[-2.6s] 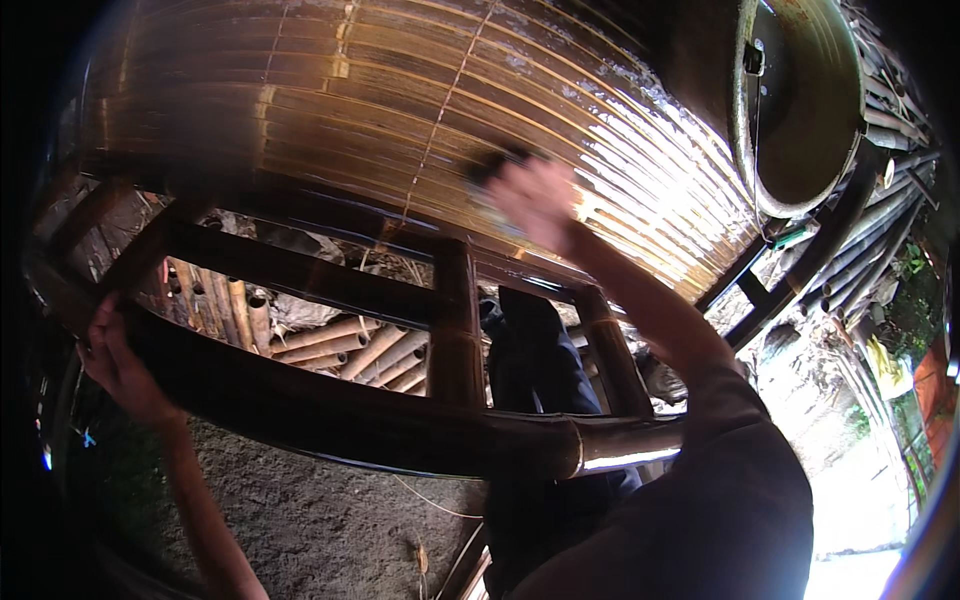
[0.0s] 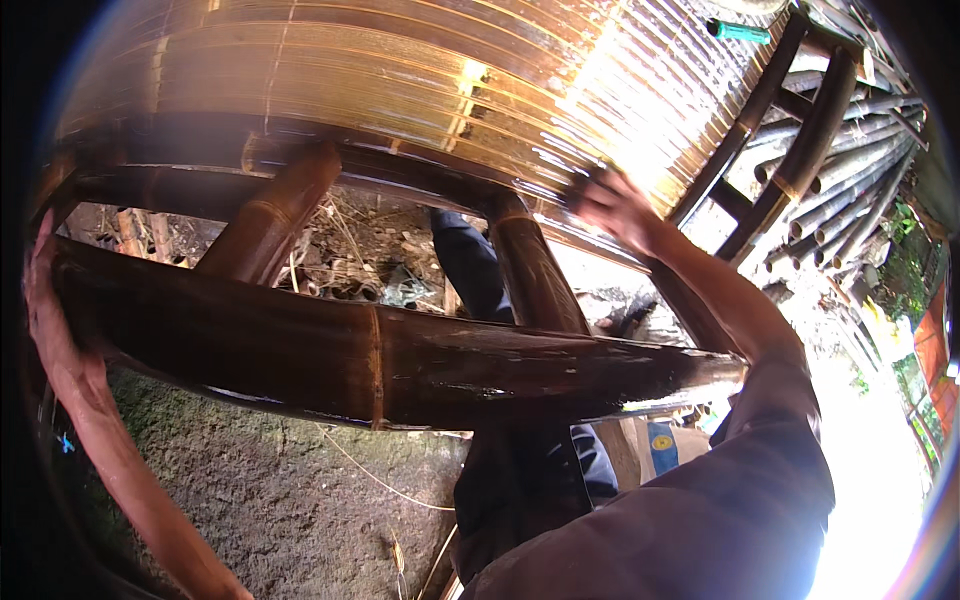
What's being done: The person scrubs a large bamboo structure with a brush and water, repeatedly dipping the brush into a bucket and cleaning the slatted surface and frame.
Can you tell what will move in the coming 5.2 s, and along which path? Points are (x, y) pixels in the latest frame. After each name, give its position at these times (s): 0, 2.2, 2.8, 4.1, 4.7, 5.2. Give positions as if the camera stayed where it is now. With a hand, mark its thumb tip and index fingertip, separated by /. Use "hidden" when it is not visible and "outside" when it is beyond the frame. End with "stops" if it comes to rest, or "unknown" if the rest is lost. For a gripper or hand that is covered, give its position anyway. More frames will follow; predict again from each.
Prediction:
scrubbing brush: (585, 192) outside hidden hidden (637, 27) (733, 78)
right hand: (590, 213)/(571, 207) outside unknown

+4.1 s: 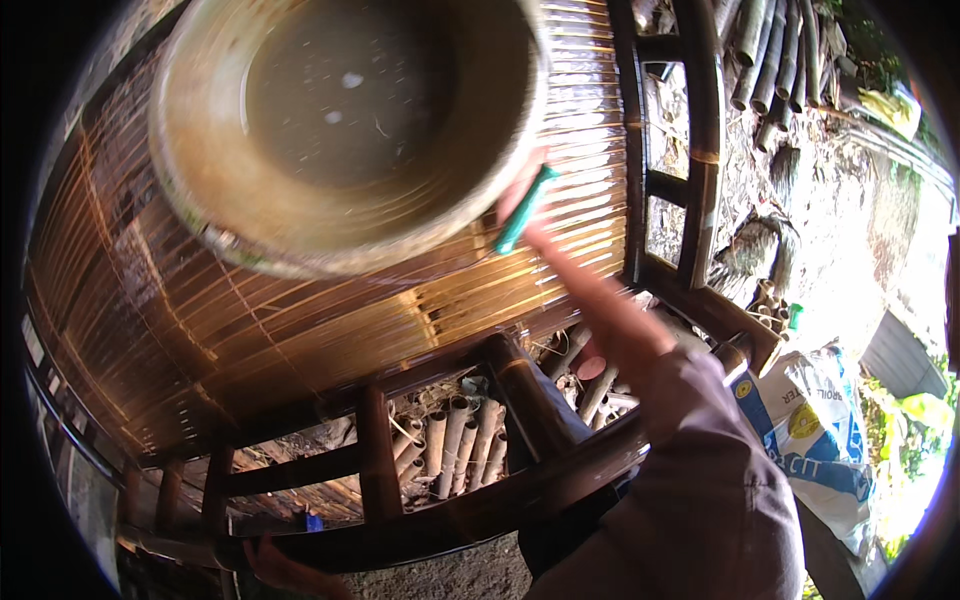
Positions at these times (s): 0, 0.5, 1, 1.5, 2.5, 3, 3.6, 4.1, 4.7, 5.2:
scrubbing brush: hidden (475, 126) (586, 63) (583, 155) (610, 191) (559, 241) (491, 307) (584, 287) (525, 309) (575, 297)
left hand: (291, 539)/(260, 536) (302, 547)/(262, 534) (320, 580)/(264, 537) (280, 556)/(240, 544) (265, 542)/(247, 532) (257, 539)/(262, 528) (280, 541)/(256, 538) (287, 548)/(257, 538) (256, 549)/(257, 533) (276, 533)/(276, 528)
right hand: (495, 160)/(503, 153) (503, 105)/(503, 88) (584, 73)/(596, 51) (594, 136)/(604, 116) (607, 184)/(618, 162) (508, 189)/(506, 180) (527, 316)/(509, 318) (593, 300)/(570, 298) (550, 307)/(531, 309) (570, 305)/(566, 298)

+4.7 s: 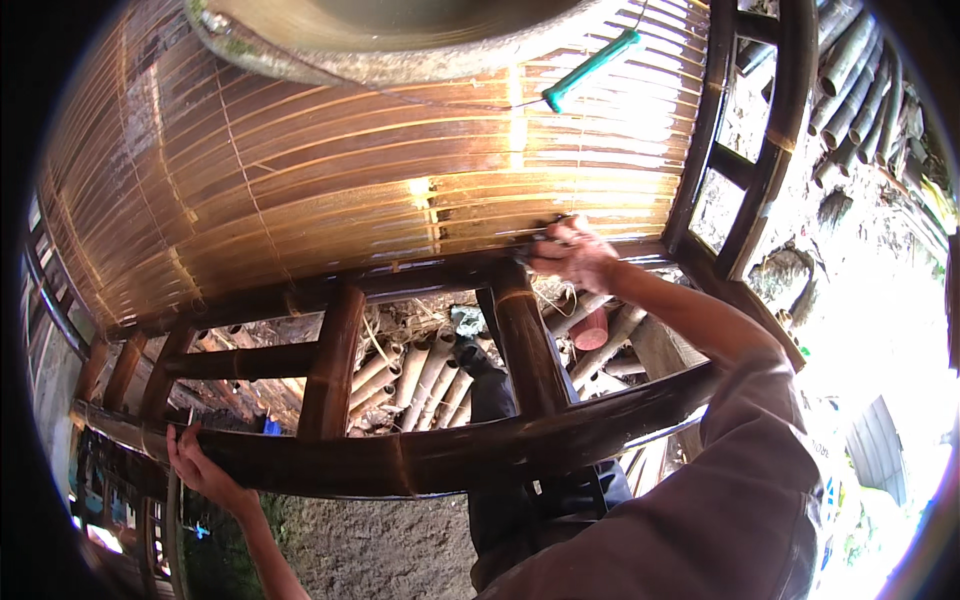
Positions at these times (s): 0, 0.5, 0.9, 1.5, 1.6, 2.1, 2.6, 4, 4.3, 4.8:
scrubbing brush: (542, 247) (604, 240) outside (244, 65) (204, 116) (179, 194) (158, 165) (166, 123) (107, 153) (127, 159)
left hand: (184, 445)/(191, 427) (211, 431)/(213, 426) (206, 403)/(208, 408) (224, 409)/(219, 411) (215, 406)/(208, 408) (119, 453)/(116, 448) (115, 411)/(107, 410) (112, 417)/(114, 413) (107, 414)/(109, 406) (109, 411)/(110, 403)
right hand: (568, 253)/(548, 249) (597, 247)/(594, 239) outside (199, 85)/(217, 78) (171, 99)/(185, 86) (173, 169)/(181, 160) (146, 154)/(151, 139) (159, 116)/(155, 106) (110, 150)/(112, 139) (131, 162)/(127, 155)

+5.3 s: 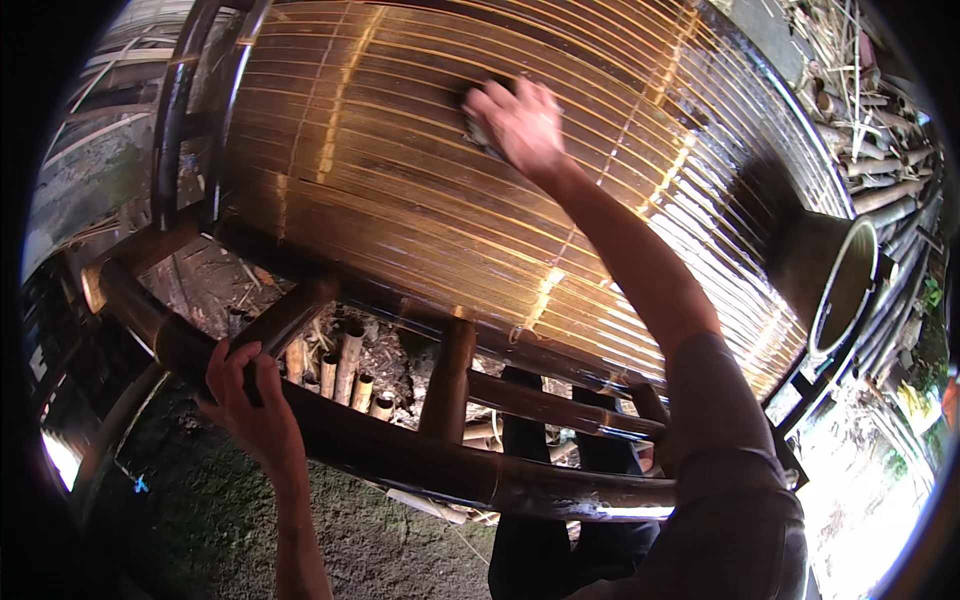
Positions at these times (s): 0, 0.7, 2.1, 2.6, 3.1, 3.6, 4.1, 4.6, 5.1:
scrubbing brush: (483, 123) (616, 157) (420, 187) (493, 190) (506, 227) (580, 276) (751, 373) (771, 461) (760, 446)
left hand: (256, 364)/(250, 352) (240, 366)/(237, 348) (281, 357)/(251, 349) (276, 353)/(249, 348) (266, 339)/(258, 331) (221, 327)/(214, 326) (211, 292)/(205, 302) (506, 365)/(493, 346) (804, 283)/(762, 248)
right hand: (498, 117)/(494, 105) (619, 167)/(614, 159) (430, 185)/(423, 162) (484, 182)/(488, 168) (523, 226)/(528, 220) (590, 280)/(592, 271) (754, 368)/(755, 352) (783, 463)/(787, 448) (762, 446)/(769, 430)

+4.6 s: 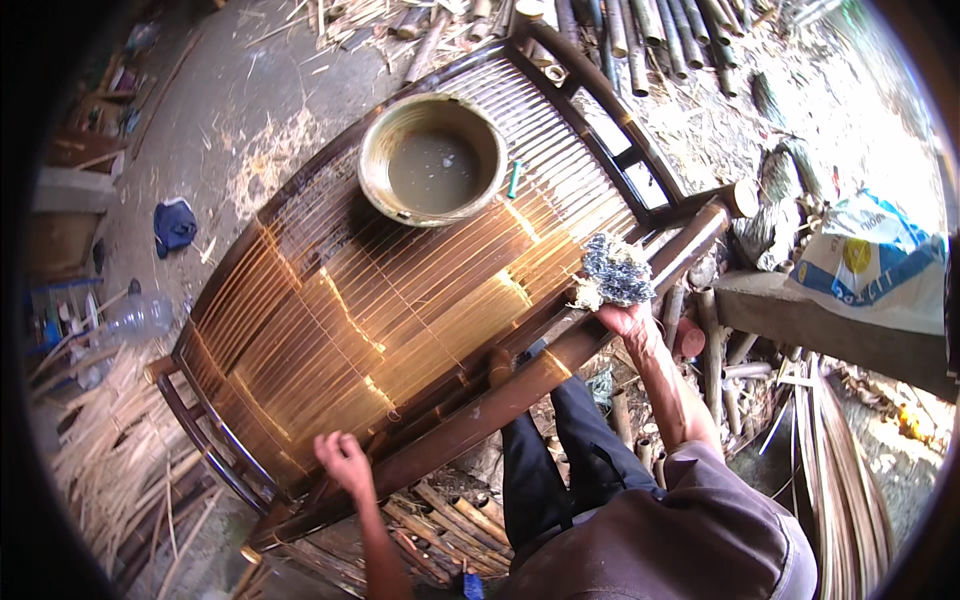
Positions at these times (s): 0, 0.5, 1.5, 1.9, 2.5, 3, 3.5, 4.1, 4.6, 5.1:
scrubbing brush: (614, 271) (627, 261) (631, 264) (364, 287) (326, 311) (404, 304) (491, 185) (454, 184) (470, 168) (469, 175)
bucket with green handle grip: (432, 159) (418, 166) (293, 283) (293, 299) stops
left hand: (345, 439)/(336, 437) (413, 212)/(408, 224) (321, 325)/(315, 320) (341, 367)/(326, 378) (383, 471)/(379, 460) (383, 486)/(382, 480) (380, 490)/(371, 489) (373, 496)/(379, 499) (376, 499)/(377, 496) (358, 498)/(354, 502)
right hand: (638, 249)/(609, 244) (625, 259)/(617, 242) (625, 284)/(613, 261) (342, 276)/(343, 272) (307, 310)/(311, 313) (380, 289)/(380, 289) (473, 178)/(473, 156) (453, 175)/(449, 166) (452, 166)/(456, 160) (474, 171)/(468, 162)

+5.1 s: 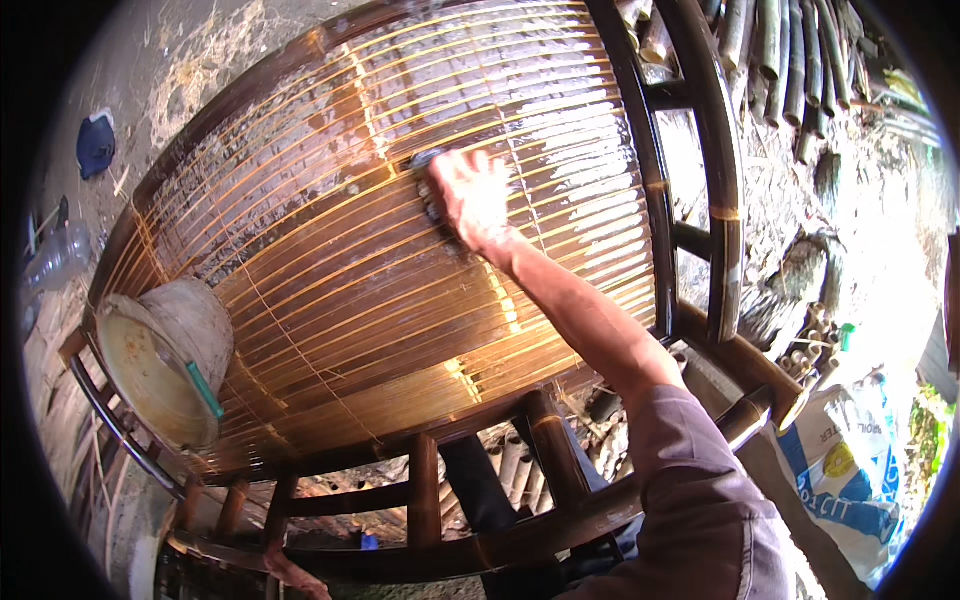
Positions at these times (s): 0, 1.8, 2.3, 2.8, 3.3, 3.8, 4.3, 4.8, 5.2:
scrubbing brush: (435, 189) (316, 310) (269, 300) (399, 187) (377, 251) (352, 276) (383, 270) (566, 168) (558, 238)
left hand: (274, 547)/(270, 541) (292, 554)/(296, 549) (296, 552)/(291, 545) (291, 553)/(292, 546) (293, 547)/(292, 541) (289, 550)/(290, 543) (287, 551)/(283, 542) (284, 555)/(282, 546) (277, 557)/(279, 550)
right hand: (446, 183)/(441, 164) (329, 322)/(321, 309) (272, 294)/(268, 290) (383, 170)/(395, 157) (369, 251)/(365, 243) (344, 272)/(347, 266) (390, 265)/(377, 261) (544, 161)/(541, 150) (560, 231)/(556, 220)

